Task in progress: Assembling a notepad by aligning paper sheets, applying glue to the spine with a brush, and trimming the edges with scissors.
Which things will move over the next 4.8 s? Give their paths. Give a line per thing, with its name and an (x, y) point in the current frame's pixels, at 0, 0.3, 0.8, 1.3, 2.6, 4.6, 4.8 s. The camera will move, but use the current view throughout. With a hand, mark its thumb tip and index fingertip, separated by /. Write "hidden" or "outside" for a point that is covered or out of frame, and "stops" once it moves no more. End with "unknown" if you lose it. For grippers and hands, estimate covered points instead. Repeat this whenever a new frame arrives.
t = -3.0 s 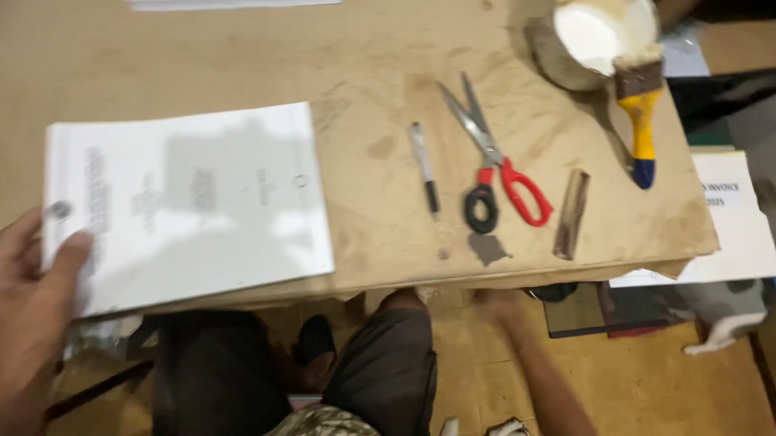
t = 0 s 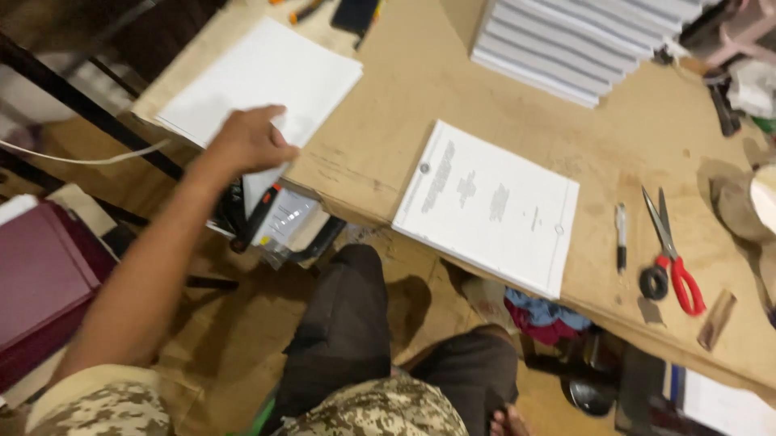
folded white paper sheet: hidden hidden (273, 109) (286, 94) (498, 283) (546, 335) (666, 369)
folded white paper sheet: hidden hidden hidden (321, 127) (477, 254) (528, 189) (530, 244)
left hand: (290, 151)/(284, 110) (290, 165)/(273, 109) (292, 180)/(285, 131) (268, 132)/(283, 132) (492, 379)/(478, 282) (531, 53)/(495, 74) (586, 141)/(572, 163)
right hand: (510, 400)/(498, 400) (514, 407)/(507, 412) (510, 403)/(505, 406) (503, 404)/(499, 401) (451, 367)/(515, 296) (585, 379)/(584, 376) outside/(703, 430)

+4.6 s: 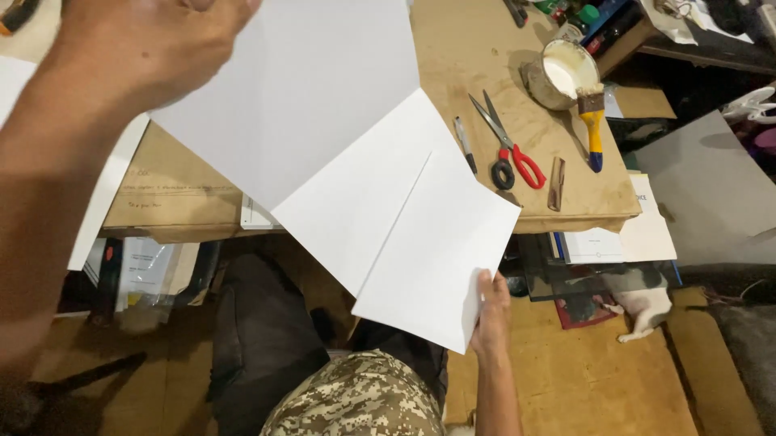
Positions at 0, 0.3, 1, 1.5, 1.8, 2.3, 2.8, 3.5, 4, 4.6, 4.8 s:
folded white paper sheet: (436, 254) (524, 237) (420, 229) (381, 116) (389, 119) (344, 140) (336, 134) (350, 135) (352, 132) (351, 135) (347, 137)
folded white paper sheet: (321, 133) (350, 185) (353, 172) (262, 87) (284, 195) (340, 209) (336, 209) (349, 202) stops
left hand: outside/(213, 24) (348, 67)/(349, 93) (361, 185)/(341, 140) (328, 154)/(326, 159) (344, 199)/(312, 181) (267, 181)/(247, 161) (259, 237)/(235, 209) (273, 232)/(259, 204) (274, 235)/(259, 207) (274, 211)/(262, 177) (277, 209)/(261, 185)
right hand: (476, 275)/(476, 272) (554, 281)/(561, 271) (471, 248)/(471, 238) (492, 228)/(481, 213) (440, 219)/(448, 202) (417, 167)/(429, 150) (446, 226)/(453, 210) (449, 216)/(457, 199) (452, 217)/(458, 204) (443, 203)/(457, 182) (442, 204)/(455, 183)

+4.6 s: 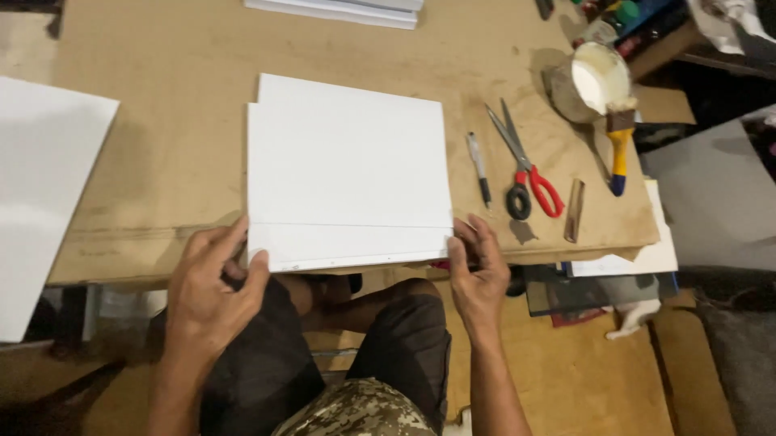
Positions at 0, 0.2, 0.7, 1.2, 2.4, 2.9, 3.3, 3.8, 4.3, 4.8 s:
left hand: (259, 256)/(244, 214) (262, 258)/(244, 227) (250, 263)/(236, 240) (246, 266)/(238, 243) (249, 263)/(237, 243) (256, 279)/(243, 256) (254, 280)/(244, 258) (253, 279)/(244, 258) (254, 280)/(242, 260) (247, 278)/(236, 252)
right hand: (454, 242)/(470, 217) (453, 246)/(469, 220) (458, 251)/(471, 230) (458, 252)/(473, 228) (460, 253)/(470, 230) (464, 255)/(472, 236) (464, 256)/(471, 237) (465, 255)/(472, 239) (464, 256)/(472, 236) (463, 256)/(474, 233)

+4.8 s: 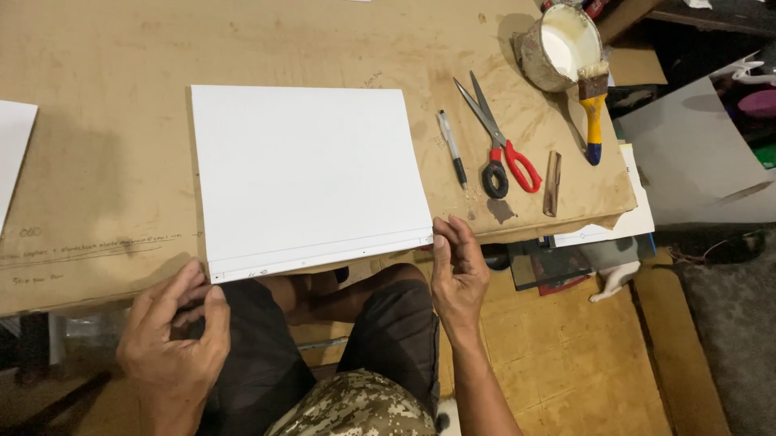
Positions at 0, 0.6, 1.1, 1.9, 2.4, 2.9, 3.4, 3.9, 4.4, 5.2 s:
yellow-handled glue brush: (594, 109) (594, 109) (594, 109) (591, 100) (607, 31) (635, 33) (651, 58) (614, 194) (433, 257) (514, 246)
left hand: (212, 290)/(195, 264) (215, 296)/(201, 269) (219, 303)/(206, 271) (333, 234)/(325, 181) (339, 234)/(327, 166) (343, 227)/(330, 159) (339, 229)/(327, 161) (329, 223)/(327, 166) (320, 227)/(322, 169) (316, 211)/(326, 171)
right hand: (440, 243)/(450, 219) (446, 246)/(451, 227) (438, 248)/(443, 231) (610, 95)/(590, 103) (615, 17)/(631, 14) (631, 24)/(642, 35) (627, 57)/(643, 69) (591, 176)/(585, 201) (409, 254)/(415, 249) (481, 236)/(487, 233)

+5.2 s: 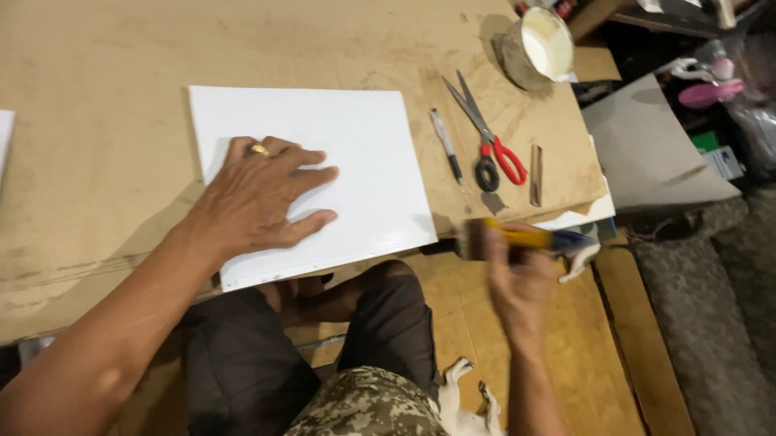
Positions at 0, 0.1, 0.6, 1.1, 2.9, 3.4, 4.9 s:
folded white paper sheet: (315, 176) (315, 176) (315, 176) (315, 176) (315, 176) (315, 176) (382, 103)
yellow-handled glue brush: (521, 240) (521, 249) (229, 342) (256, 330) (575, 240) (569, 101) (572, 118)
left hand: (329, 215)/(333, 174) (326, 215)/(332, 174) (327, 221)/(331, 175) (330, 225)/(328, 176) (324, 218)/(326, 164) (321, 202)/(315, 154) (190, 95)/(156, 45)
right hand: (488, 232)/(492, 229) (489, 239)/(497, 236) (218, 334)/(224, 317) (241, 325)/(259, 308) (559, 223)/(560, 223) (574, 102)/(571, 98) (451, 144)/(443, 131)

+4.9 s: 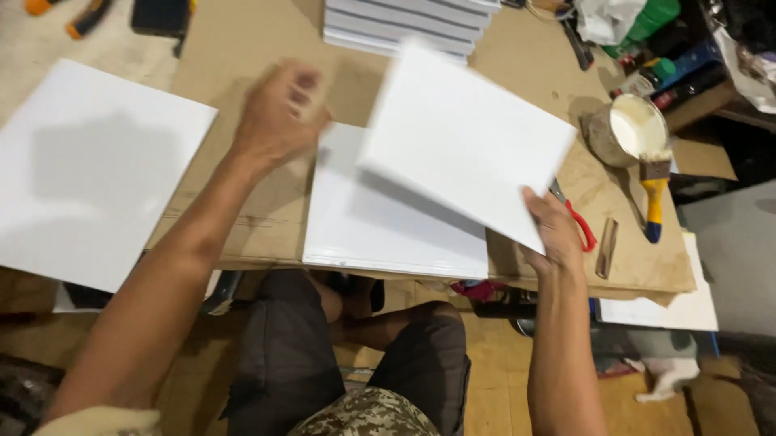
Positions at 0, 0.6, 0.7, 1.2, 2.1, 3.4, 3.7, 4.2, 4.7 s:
folded white paper sheet: (467, 145) (523, 142) (535, 138) (571, 125) (539, 132) (469, 185) (425, 188) (410, 192) (410, 191)
folded white paper sheet: (382, 218) (402, 194) (402, 192) (366, 161) (124, 208) stops
left hand: (331, 110)/(320, 76) (338, 177)/(338, 115) (341, 175)/(340, 107) (281, 120)/(275, 85) (44, 126)/outside (324, 293)/(306, 237) (326, 277)/(302, 236) (326, 268)/(312, 248) (322, 268)/(309, 253)
right hand: (523, 192)/(518, 181) (540, 211)/(539, 196) (542, 212)/(541, 198) (549, 212)/(549, 216) (544, 209)/(545, 201) (541, 225)/(538, 223) (493, 208)/(491, 207) (483, 206)/(478, 205) (483, 208)/(478, 207)

